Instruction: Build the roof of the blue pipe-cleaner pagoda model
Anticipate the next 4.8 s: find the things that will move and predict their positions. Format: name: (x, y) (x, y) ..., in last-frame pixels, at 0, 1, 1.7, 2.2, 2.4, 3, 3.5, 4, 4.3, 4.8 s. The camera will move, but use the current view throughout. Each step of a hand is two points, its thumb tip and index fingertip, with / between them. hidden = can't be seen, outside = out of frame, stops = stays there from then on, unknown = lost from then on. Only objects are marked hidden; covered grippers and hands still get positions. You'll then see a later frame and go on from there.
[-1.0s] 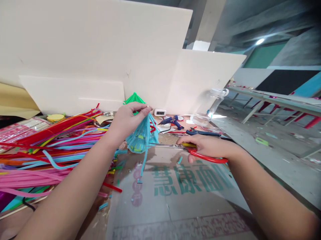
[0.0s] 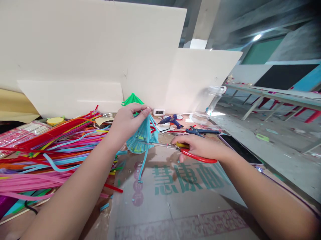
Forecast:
blue pipe-cleaner pagoda model: (142, 135) (143, 135) (149, 140) (153, 141) (146, 139) (145, 139) (145, 141) stops
red and yellow handled scissors: (179, 148) (177, 149) (173, 162) (182, 163) (186, 164) stops
light blue pipe cleaner piece: (144, 162) (137, 167) (127, 192) (127, 192) (127, 192) (127, 192) (127, 192) (131, 189) (134, 194) (127, 190)
left hand: (150, 109)/(151, 110) (150, 108)/(150, 109) (150, 107)/(151, 109) (154, 121)/(152, 111) (151, 119)/(151, 112) (148, 120)/(151, 112) (149, 116)/(152, 113) stops
right hand: (178, 160)/(172, 148) (180, 155)/(172, 151) (181, 168)/(171, 161) unknown

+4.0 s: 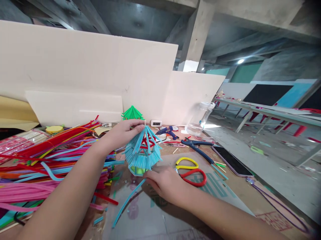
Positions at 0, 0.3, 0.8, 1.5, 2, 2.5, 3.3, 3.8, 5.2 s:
light blue pipe cleaner piece: (127, 200) (129, 205) (123, 200) (148, 170) (173, 141) (182, 146) (153, 152) (151, 153) (154, 154)
left hand: (146, 126)/(148, 124) (147, 127)/(148, 125) (146, 126)/(148, 124) (160, 147)/(161, 145) (165, 141)/(157, 152) (165, 157)/(156, 167) (151, 128)/(146, 136) (148, 125)/(148, 125) (153, 139)/(152, 142)
right hand: (148, 180)/(143, 179) (151, 191)/(135, 185) (141, 197)/(141, 193) (169, 156)/(164, 155) (180, 145)/(174, 137) (190, 136)/(180, 143) (155, 158)/(152, 166) (151, 163)/(147, 169) (153, 163)/(152, 154)

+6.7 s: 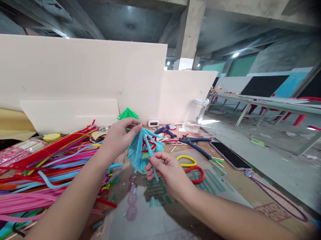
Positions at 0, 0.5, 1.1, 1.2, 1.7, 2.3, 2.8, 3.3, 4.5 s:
left hand: (142, 125)/(142, 126) (145, 128)/(143, 129) (152, 139)/(146, 130) (151, 139)/(146, 130) (148, 137)/(144, 130) stops

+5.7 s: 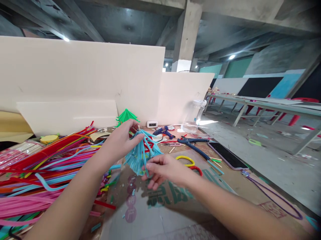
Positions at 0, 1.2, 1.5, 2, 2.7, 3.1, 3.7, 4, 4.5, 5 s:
blue pipe-cleaner pagoda model: (141, 153) (146, 152) (148, 149) (145, 149) (146, 148) stops
light blue pipe cleaner piece: (144, 158) (144, 155) (150, 152) (128, 113) (143, 125) stops
dark blue hot glue gun: (162, 131) (163, 131) (164, 129) (182, 114) (176, 132) (175, 133) stops
left hand: (143, 133)/(140, 129) (141, 154)/(151, 140) (147, 146)/(154, 143) (130, 119)/(133, 118) (145, 129)/(146, 125) (142, 130)/(141, 132) stops
right hand: (145, 165)/(146, 172) (166, 137)/(166, 133) (164, 133)/(166, 131) (175, 122)/(173, 122) (170, 139)/(167, 134) (169, 139)/(166, 133) (168, 139)/(165, 130) (168, 139)/(164, 129) (167, 139)/(164, 131) (167, 140)/(165, 132)

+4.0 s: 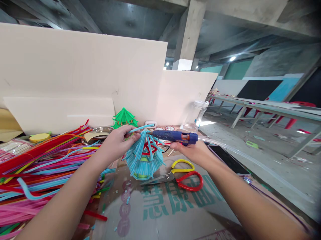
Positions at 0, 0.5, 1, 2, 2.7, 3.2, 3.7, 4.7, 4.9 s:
dark blue hot glue gun: (175, 137) (175, 137) (174, 137) (174, 138) (173, 141) (174, 140) (174, 140) (172, 141) (172, 143)
right hand: (168, 144)/(163, 132) (167, 143)/(164, 135) (167, 144)/(165, 135) (167, 146)/(165, 138) (170, 149)/(166, 143) (169, 147)/(169, 147) (167, 146)/(169, 140) (165, 149)/(167, 142) (165, 151)/(164, 142)

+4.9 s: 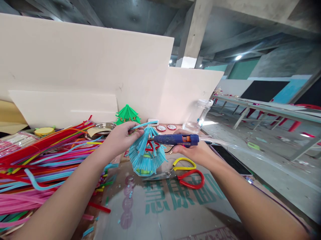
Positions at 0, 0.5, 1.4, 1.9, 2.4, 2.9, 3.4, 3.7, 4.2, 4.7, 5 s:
dark blue hot glue gun: (176, 140) (176, 142) (172, 154) (171, 159) (173, 157) (178, 151) (174, 154) (173, 154) (172, 157) (171, 161) (170, 163)
right hand: (169, 148)/(167, 139) (170, 151)/(173, 148) (167, 166)/(171, 154) (166, 172)/(168, 155) (166, 171)/(170, 155) (170, 164)/(175, 154) (169, 167)/(170, 153) (167, 167)/(169, 154) (166, 171)/(168, 157) (163, 174)/(166, 159) (162, 175)/(166, 160)

